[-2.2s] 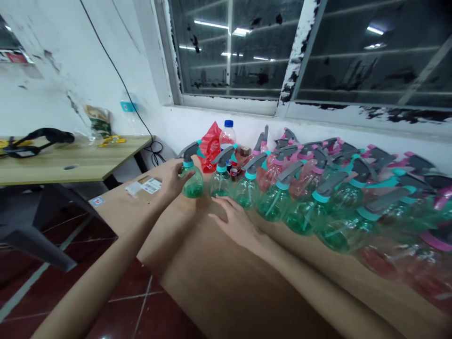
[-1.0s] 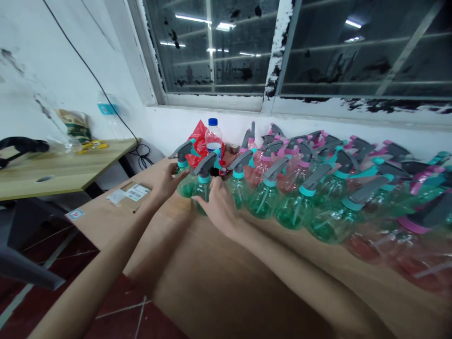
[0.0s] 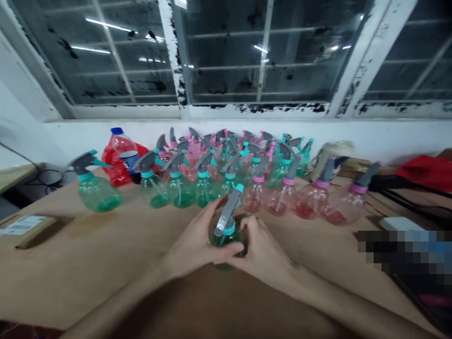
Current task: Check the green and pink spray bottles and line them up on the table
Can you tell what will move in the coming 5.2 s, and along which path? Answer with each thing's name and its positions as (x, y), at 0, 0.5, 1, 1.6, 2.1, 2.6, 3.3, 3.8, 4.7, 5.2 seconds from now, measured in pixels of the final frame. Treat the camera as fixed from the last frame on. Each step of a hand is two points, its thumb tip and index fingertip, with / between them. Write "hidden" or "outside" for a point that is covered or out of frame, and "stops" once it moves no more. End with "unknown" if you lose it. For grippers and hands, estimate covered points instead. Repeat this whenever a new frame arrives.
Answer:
green spray bottle: (227, 236) (260, 235) (262, 224) stops
left hand: (237, 245)/(227, 196) (263, 218)/(265, 211) stops
right hand: (221, 258)/(236, 233) (272, 250)/(271, 230) (272, 247)/(266, 225) (273, 250)/(266, 227) stops

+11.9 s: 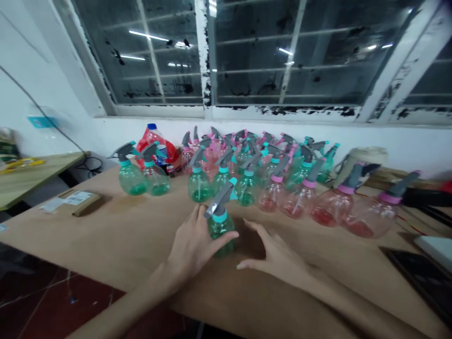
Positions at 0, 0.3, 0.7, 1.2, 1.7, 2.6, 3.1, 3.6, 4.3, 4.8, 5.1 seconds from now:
green spray bottle: (222, 226) (273, 229) (276, 232) (283, 227) (280, 228) (283, 226) (282, 228) stops
left hand: (234, 231)/(214, 214) (291, 239)/(270, 216) (302, 215)/(300, 208) (289, 214)/(299, 215) (286, 215)/(293, 215) (289, 214)/(296, 215) (291, 215)/(293, 217) (293, 219)/(300, 212) (303, 211)/(300, 217) (294, 213)/(295, 215) (288, 214)/(294, 213)
right hand: (241, 265)/(246, 222) (267, 262)/(271, 223) (269, 272)/(272, 218) (290, 262)/(285, 225) (291, 260)/(285, 229) stops

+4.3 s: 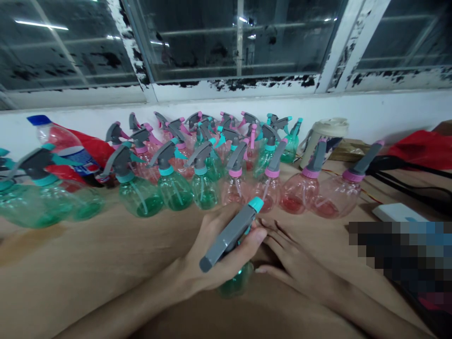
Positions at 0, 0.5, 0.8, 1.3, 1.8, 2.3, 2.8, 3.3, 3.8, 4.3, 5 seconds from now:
green spray bottle: (233, 260) (233, 257) (234, 257) (234, 258) (233, 258) (233, 256) (233, 257) (232, 254) (232, 252) (231, 253) (154, 267)
left hand: (259, 229)/(257, 236) (250, 230)/(252, 232) (244, 231)/(252, 228) (242, 237)/(247, 236) (241, 234)/(242, 237) (241, 235)/(246, 236) (244, 235)/(247, 237) (240, 232)/(243, 236) (247, 230)/(247, 224) (251, 244)/(245, 212) (169, 275)/(161, 242)
right hand: (260, 269)/(254, 228) (260, 269)/(253, 230) (260, 270)/(254, 231) (260, 269)/(253, 231) (260, 269)/(253, 232) (260, 270)/(253, 232) (260, 270)/(253, 232) (259, 269)/(252, 233) (260, 270)/(253, 233) (259, 269)/(252, 231) (243, 263)/(240, 235)

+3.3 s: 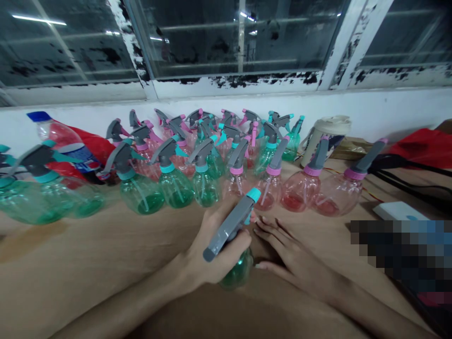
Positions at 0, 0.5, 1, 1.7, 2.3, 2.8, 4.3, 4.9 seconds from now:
green spray bottle: (233, 250) (234, 250) (233, 252) (146, 270) (70, 221) (92, 197) (103, 188) (103, 188)
green spray bottle: (138, 187) (138, 187) (138, 187) (138, 187) (138, 187) (138, 193) (223, 256) (226, 248)
left hand: (242, 229)/(244, 233) (248, 227)/(249, 221) (252, 241)/(246, 209) (170, 271)/(163, 239) (93, 216)/(81, 208) (110, 196)/(98, 185) (237, 229)/(242, 209) (236, 227)/(247, 217)
right hand: (260, 266)/(253, 230) (260, 267)/(253, 230) (260, 266)/(253, 228) (244, 260)/(240, 232) (138, 216)/(146, 196) (123, 203)/(149, 175) (245, 274)/(242, 229) (255, 258)/(249, 227)

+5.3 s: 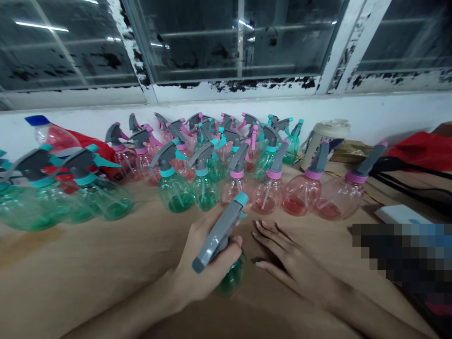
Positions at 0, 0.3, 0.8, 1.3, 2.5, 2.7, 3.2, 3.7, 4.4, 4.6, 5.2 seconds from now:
green spray bottle: (225, 258) (225, 258) (225, 258) (221, 268) (225, 255) stops
left hand: (238, 238)/(250, 220) (239, 236)/(248, 223) (239, 236)/(250, 214) (235, 244)/(244, 233) (240, 232)/(246, 226) (236, 233)/(246, 222) (236, 234)/(243, 223) (239, 230)/(244, 224) (237, 230)/(241, 225) stops

